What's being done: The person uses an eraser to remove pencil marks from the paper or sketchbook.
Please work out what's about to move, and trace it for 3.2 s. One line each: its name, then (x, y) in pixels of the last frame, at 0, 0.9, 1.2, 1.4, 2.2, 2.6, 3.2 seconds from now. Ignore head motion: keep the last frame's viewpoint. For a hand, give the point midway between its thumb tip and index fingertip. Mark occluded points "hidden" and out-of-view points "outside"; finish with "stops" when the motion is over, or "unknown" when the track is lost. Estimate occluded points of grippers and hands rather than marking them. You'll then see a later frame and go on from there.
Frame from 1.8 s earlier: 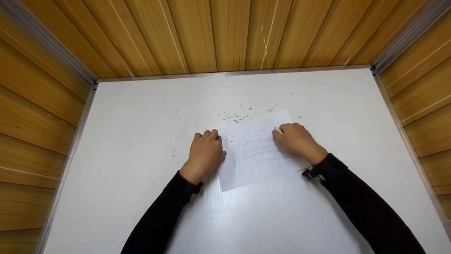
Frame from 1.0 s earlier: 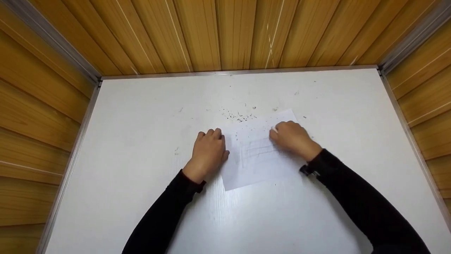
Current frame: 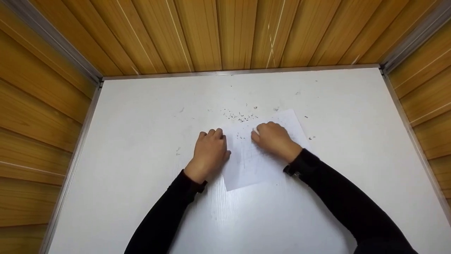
small white eraser: (256, 131) (240, 139) (240, 141) (267, 134) (239, 141) (260, 136) (278, 136)
right hand: (262, 137) (247, 147) (248, 148) (271, 142) (247, 149) (266, 143) (287, 142)

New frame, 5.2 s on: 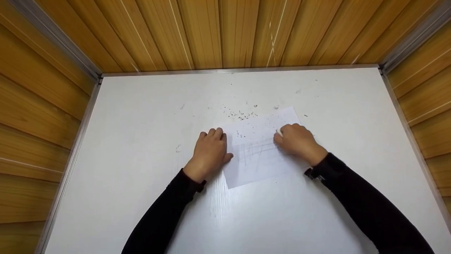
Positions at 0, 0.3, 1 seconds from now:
small white eraser: (279, 133) (277, 134) (254, 140)
right hand: (283, 140) (282, 142) (258, 147)

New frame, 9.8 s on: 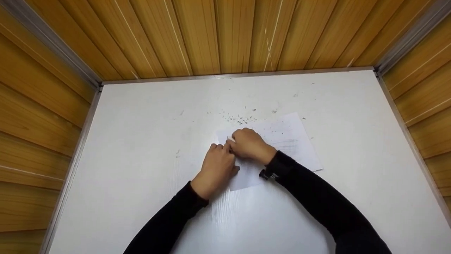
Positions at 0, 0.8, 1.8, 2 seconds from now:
small white eraser: (231, 139) (289, 124) (281, 137) (276, 135)
right hand: (239, 145) (292, 132) (285, 143) (284, 141)

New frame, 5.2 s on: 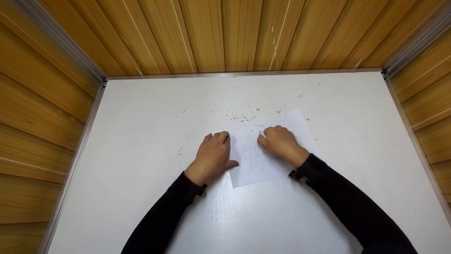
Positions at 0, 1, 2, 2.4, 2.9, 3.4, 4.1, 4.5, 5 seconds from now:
small white eraser: (262, 134) (247, 143) (235, 147) (288, 136) (258, 144) (260, 142) (259, 143) (247, 143) (294, 136)
right hand: (268, 141) (255, 150) (242, 154) (291, 144) (262, 151) (265, 151) (265, 151) (253, 152) (299, 145)

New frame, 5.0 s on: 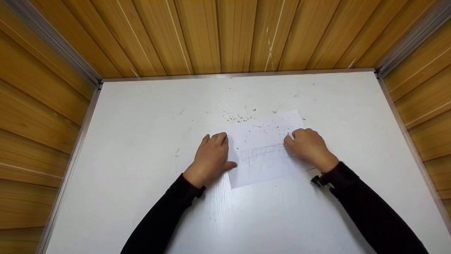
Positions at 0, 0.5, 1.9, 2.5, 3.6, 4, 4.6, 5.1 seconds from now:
small white eraser: (290, 135) (235, 147) (281, 138) (285, 145) (305, 128) (247, 150) (281, 140) (253, 149)
right hand: (295, 144) (242, 155) (286, 145) (291, 152) (307, 135) (252, 157) (286, 148) (258, 157)

